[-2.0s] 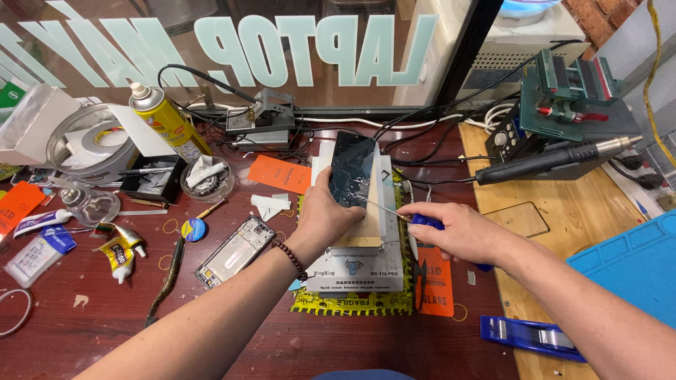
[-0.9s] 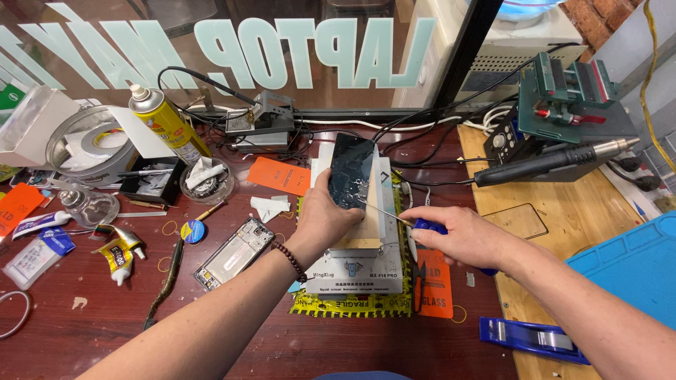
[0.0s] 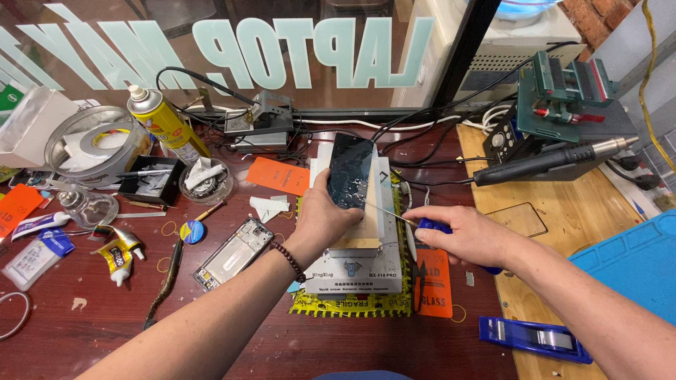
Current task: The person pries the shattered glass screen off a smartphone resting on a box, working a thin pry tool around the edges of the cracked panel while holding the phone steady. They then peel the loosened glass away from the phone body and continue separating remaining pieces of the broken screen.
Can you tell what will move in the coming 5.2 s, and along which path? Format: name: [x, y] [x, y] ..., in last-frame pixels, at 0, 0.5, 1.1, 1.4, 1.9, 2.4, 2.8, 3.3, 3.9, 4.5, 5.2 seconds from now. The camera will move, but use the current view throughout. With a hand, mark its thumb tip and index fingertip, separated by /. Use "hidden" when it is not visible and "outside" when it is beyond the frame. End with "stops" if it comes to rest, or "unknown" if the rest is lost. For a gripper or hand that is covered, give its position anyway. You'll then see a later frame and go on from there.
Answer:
blue-handled tool with thin metal shaft: [438, 229] [435, 222] [433, 223] [431, 222] [429, 223] [431, 222] [431, 222] [432, 221] [433, 217] [435, 217] [433, 211]
right hand: [417, 237]/[404, 218] [411, 227]/[403, 213] [408, 230]/[399, 211] [406, 228]/[397, 212] [404, 231]/[395, 213] [405, 228]/[397, 212] [405, 229]/[397, 211] [407, 229]/[400, 211] [407, 222]/[399, 205] [411, 224]/[401, 206] [409, 216]/[402, 199]

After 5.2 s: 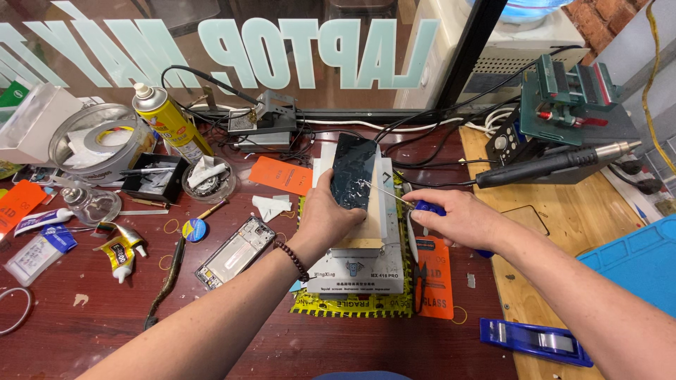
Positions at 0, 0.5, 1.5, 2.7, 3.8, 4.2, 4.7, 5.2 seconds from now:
blue-handled tool with thin metal shaft: [435, 212] [433, 217] [433, 211] [430, 211] [424, 222] [430, 221] [439, 223] [435, 221]
right hand: [411, 217]/[404, 200] [409, 223]/[401, 206] [408, 217]/[402, 199] [403, 218]/[396, 202] [400, 230]/[388, 211] [406, 229]/[398, 210] [415, 232]/[407, 211] [413, 228]/[405, 210]

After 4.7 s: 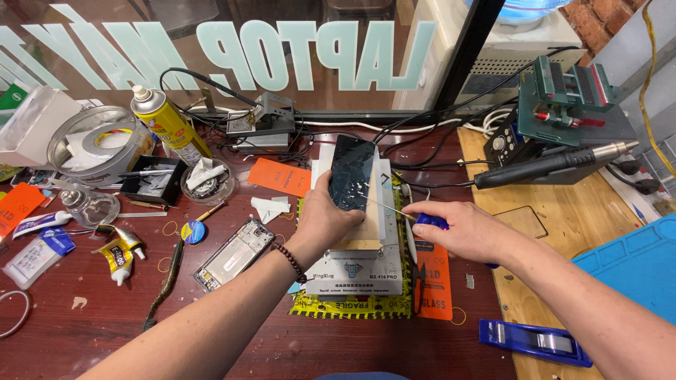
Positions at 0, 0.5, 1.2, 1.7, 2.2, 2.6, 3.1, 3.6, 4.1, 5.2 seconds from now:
black phone screen panel: [352, 174] [352, 173] [351, 173] [351, 175] [349, 178] [349, 178] [349, 178] [355, 176] [363, 179] [365, 179]
blue-handled tool with thin metal shaft: [437, 224] [434, 222] [423, 224] [456, 222] [475, 220] [448, 237] [446, 268] [464, 282] stops
left hand: [361, 216]/[331, 172] [360, 217]/[332, 175] [362, 215]/[329, 172] [361, 219]/[329, 171] [361, 210]/[328, 176] [331, 181]/[326, 165] [321, 184]/[316, 175] [343, 188]/[323, 189] [353, 197]/[340, 190] [356, 196]/[339, 188]
right hand: [413, 233]/[406, 212] [412, 229]/[403, 211] [400, 233]/[387, 213] [434, 202]/[428, 184] [452, 214]/[463, 184] [425, 247]/[438, 222] [429, 273]/[448, 254] [352, 198]/[378, 178] [373, 190]/[387, 186] [382, 187]/[385, 183]

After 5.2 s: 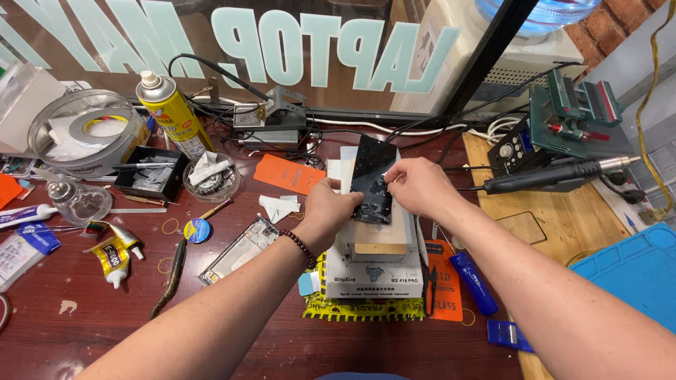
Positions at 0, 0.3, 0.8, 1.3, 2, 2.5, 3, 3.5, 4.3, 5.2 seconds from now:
left hand: [362, 196]/[342, 187] [362, 199]/[340, 189] [357, 199]/[329, 184] [356, 199]/[327, 184] [349, 211]/[352, 196] [355, 209]/[326, 215] [342, 204]/[335, 216] [341, 208]/[334, 216] [336, 209]/[335, 210] [329, 206]/[325, 197]
right hand: [387, 188]/[390, 184] [388, 187]/[388, 184] [374, 189]/[383, 182] [379, 185]/[384, 182] [391, 188]/[386, 184] [364, 198]/[363, 199] [373, 206]/[370, 202] [359, 203]/[359, 200] [365, 205]/[366, 202] [369, 199]/[369, 197]

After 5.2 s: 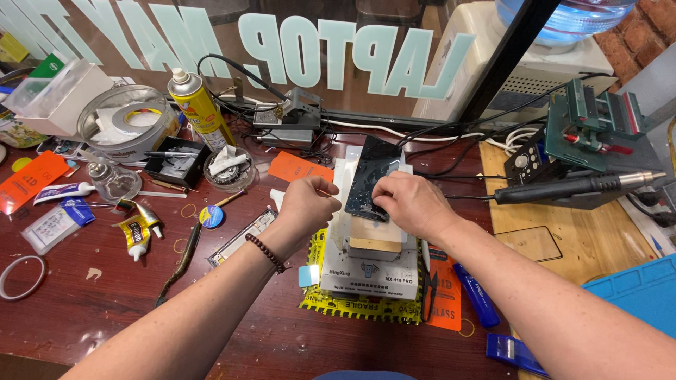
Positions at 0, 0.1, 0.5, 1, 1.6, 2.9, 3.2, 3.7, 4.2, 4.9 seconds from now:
black phone screen panel: [373, 177] [373, 177] [375, 175] [375, 180] [375, 180] [375, 180] [375, 178] [369, 174] [368, 177] [356, 194]
left hand: [338, 205]/[336, 197] [338, 204]/[335, 195] [334, 205]/[331, 195] [331, 199]/[330, 195] [348, 161]/[354, 163] [343, 187]/[347, 188] [335, 173]/[332, 176] [352, 192]/[348, 196] [351, 180]/[342, 189] [323, 194]/[324, 207]
right hand: [378, 201]/[378, 199] [377, 202]/[378, 201] [362, 194]/[363, 193] [356, 189]/[353, 182] [351, 167]/[352, 159] [411, 196]/[413, 193] [404, 193]/[405, 193] [397, 171]/[397, 169] [400, 183]/[400, 176] [413, 193]/[420, 184]

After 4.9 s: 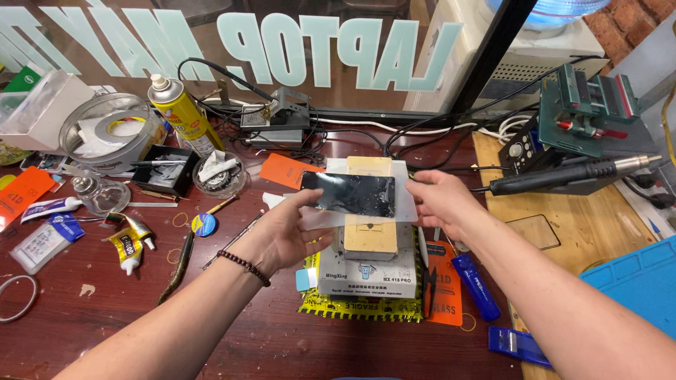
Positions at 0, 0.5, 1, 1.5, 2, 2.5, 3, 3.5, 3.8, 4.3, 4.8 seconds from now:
black phone screen panel: [349, 195] [359, 209] [361, 214] [357, 209] [364, 204] [368, 204] [364, 217] [364, 214] [370, 202] [373, 200] [374, 198]
blue-handled tool with thin metal shaft: [474, 284] [474, 284] [474, 284] [474, 284] [474, 284] [474, 284] [468, 282] [471, 253] [447, 240] [443, 243] [440, 243]
translucent plastic sheet: [357, 195] [366, 207] [363, 207] [362, 203] [369, 206] stops
left hand: [317, 194]/[318, 208] [328, 226]/[326, 233] [334, 257]/[308, 271] [348, 199]/[324, 175] [376, 221]/[348, 194] [387, 219]/[351, 187] [359, 183]/[356, 173] [373, 201]/[346, 171] [377, 207]/[355, 179] stops
right hand: [408, 188]/[415, 178] [406, 182]/[404, 173] [404, 174]/[408, 161] [398, 187]/[394, 177] [398, 196]/[400, 176] [436, 191]/[438, 187] [451, 268]/[474, 258] [457, 255]/[468, 237] [423, 241]/[420, 210] [415, 241]/[398, 211] [411, 238]/[393, 209]

